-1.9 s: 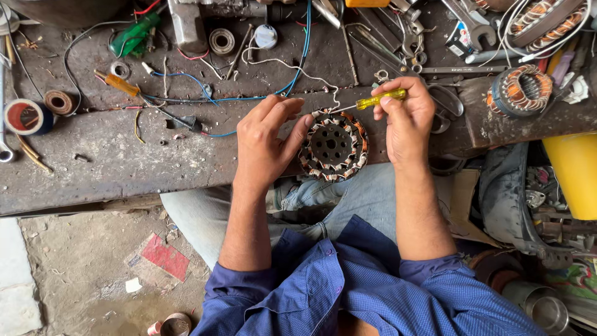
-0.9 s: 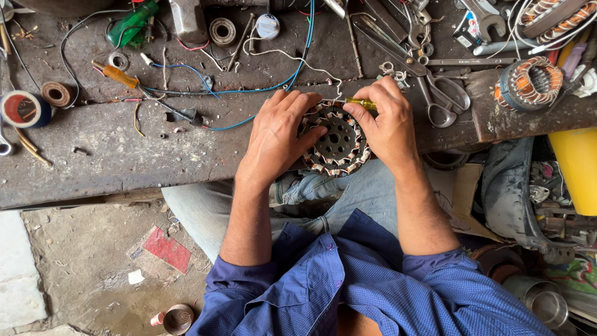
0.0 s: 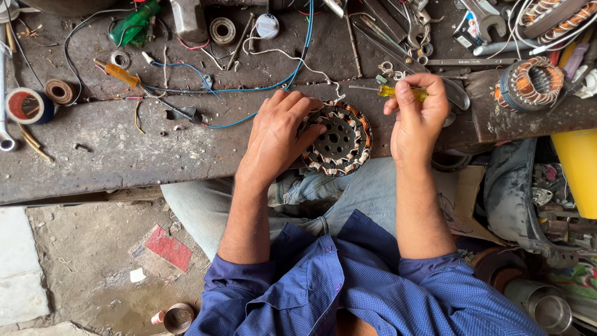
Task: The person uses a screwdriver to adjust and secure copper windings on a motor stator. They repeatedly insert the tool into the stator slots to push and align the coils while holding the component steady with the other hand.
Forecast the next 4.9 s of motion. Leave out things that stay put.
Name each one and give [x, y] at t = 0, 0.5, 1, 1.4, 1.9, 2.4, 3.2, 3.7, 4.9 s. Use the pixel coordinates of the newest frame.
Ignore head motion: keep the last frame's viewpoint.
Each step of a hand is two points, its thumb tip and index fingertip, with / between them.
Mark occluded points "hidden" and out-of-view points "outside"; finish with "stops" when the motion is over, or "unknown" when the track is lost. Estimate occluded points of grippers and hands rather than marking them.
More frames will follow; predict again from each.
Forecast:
yellow-handled screwdriver: [387, 91] [380, 85] [381, 58] [385, 33] [363, 65] [336, 83] [330, 74] [360, 27] [343, 53]
round motor stator with copper windings and perforated center: [334, 138] [336, 137] [338, 136] [336, 126] [329, 126] [329, 126] [329, 126] [332, 126] [327, 129]
left hand: [324, 131]/[319, 106] [337, 108]/[326, 95] [336, 95]/[330, 96] [323, 85]/[324, 78] [268, 40]/[254, 25] [294, 70]/[282, 63] [299, 71]/[285, 59] [327, 95]/[329, 78] [313, 87]/[318, 75]
right hand: [401, 83]/[408, 82] [396, 81]/[398, 81] [392, 72]/[395, 68] [390, 49]/[397, 19] [338, 87]/[328, 78] [333, 100]/[327, 95] [326, 87]/[325, 77] [341, 36]/[347, 31] [334, 59]/[337, 48]

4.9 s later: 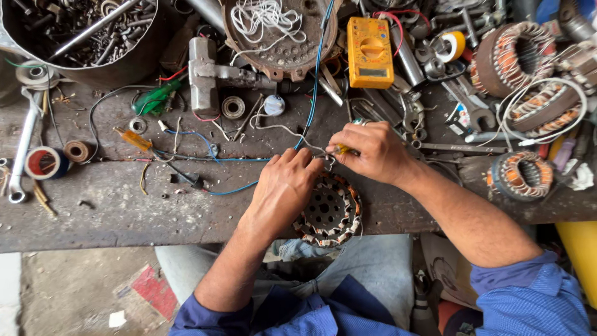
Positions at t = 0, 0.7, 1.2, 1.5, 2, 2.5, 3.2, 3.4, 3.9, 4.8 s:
round motor stator with copper windings and perforated center: [326, 209] [327, 205] [329, 207] [330, 206] [329, 207] [331, 207] [335, 202] [330, 201] [310, 195] [310, 195]
left hand: [311, 177]/[316, 166] [326, 179]/[327, 161] [317, 180]/[324, 167] [318, 182]/[324, 171] [317, 179]/[324, 165] [335, 195]/[325, 166] [358, 247]/[357, 165] [345, 240]/[347, 160] [279, 153]/[277, 137] [283, 168]/[278, 167]
right hand: [331, 153]/[334, 145] [329, 156]/[333, 147] [333, 163]/[333, 151] [336, 159]/[335, 147] [338, 159]/[336, 148] [334, 148]/[333, 118] [334, 148]/[334, 126] [334, 148]/[336, 131] [332, 167]/[337, 154] [329, 163]/[336, 149]

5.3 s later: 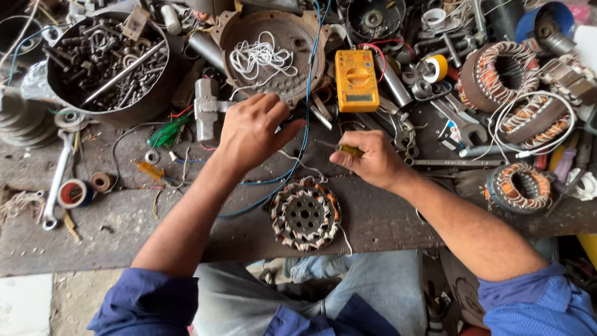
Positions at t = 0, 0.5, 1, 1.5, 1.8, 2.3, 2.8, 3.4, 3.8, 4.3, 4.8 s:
yellow-handled screwdriver: [345, 149] [336, 162] [338, 159] [339, 160] [338, 161] [338, 164] [341, 163] [338, 175] [338, 177] [339, 171] [343, 172]
length of white binding string: [298, 161] [306, 155] [319, 171] [319, 170] [319, 170] [318, 167] [315, 163] [317, 162] [321, 177] [316, 167] [310, 164]
left hand: [304, 126]/[281, 122] [307, 143]/[286, 145] [310, 186]/[309, 180] [314, 186]/[298, 178] [314, 185]/[292, 180] [317, 182]/[293, 179] [307, 159]/[289, 153] [308, 169]/[296, 162] [310, 184]/[316, 178] [304, 170]/[305, 167] [299, 161]/[298, 159]
right hand: [330, 161]/[346, 157] [325, 172]/[329, 158] [327, 167]/[333, 158] [327, 168]/[334, 159] [328, 170]/[335, 161] [326, 171]/[332, 161] [328, 174]/[334, 161] [330, 184]/[335, 174] [330, 190]/[336, 175] [329, 178]/[332, 166] [333, 177]/[335, 169]

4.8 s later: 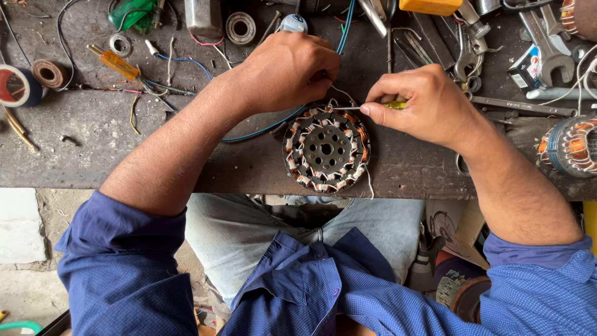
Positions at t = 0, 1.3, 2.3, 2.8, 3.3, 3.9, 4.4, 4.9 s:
yellow-handled screwdriver: [381, 106] [356, 114] [367, 103] [365, 106] [370, 100] [363, 104] [368, 105] [376, 91]
left hand: [323, 84]/[322, 79] [324, 83]/[320, 78] [320, 103]/[326, 102] [319, 102]/[321, 97] [322, 105]/[331, 102] [322, 107]/[324, 103] [320, 105]/[328, 103] [320, 121]/[318, 117]
right hand: [366, 112]/[370, 101] [355, 112]/[354, 107] [364, 96]/[364, 96] [361, 98]/[362, 97] [368, 94]/[367, 96] [362, 100]/[363, 96] [365, 95]/[363, 98] [374, 82]/[373, 87]

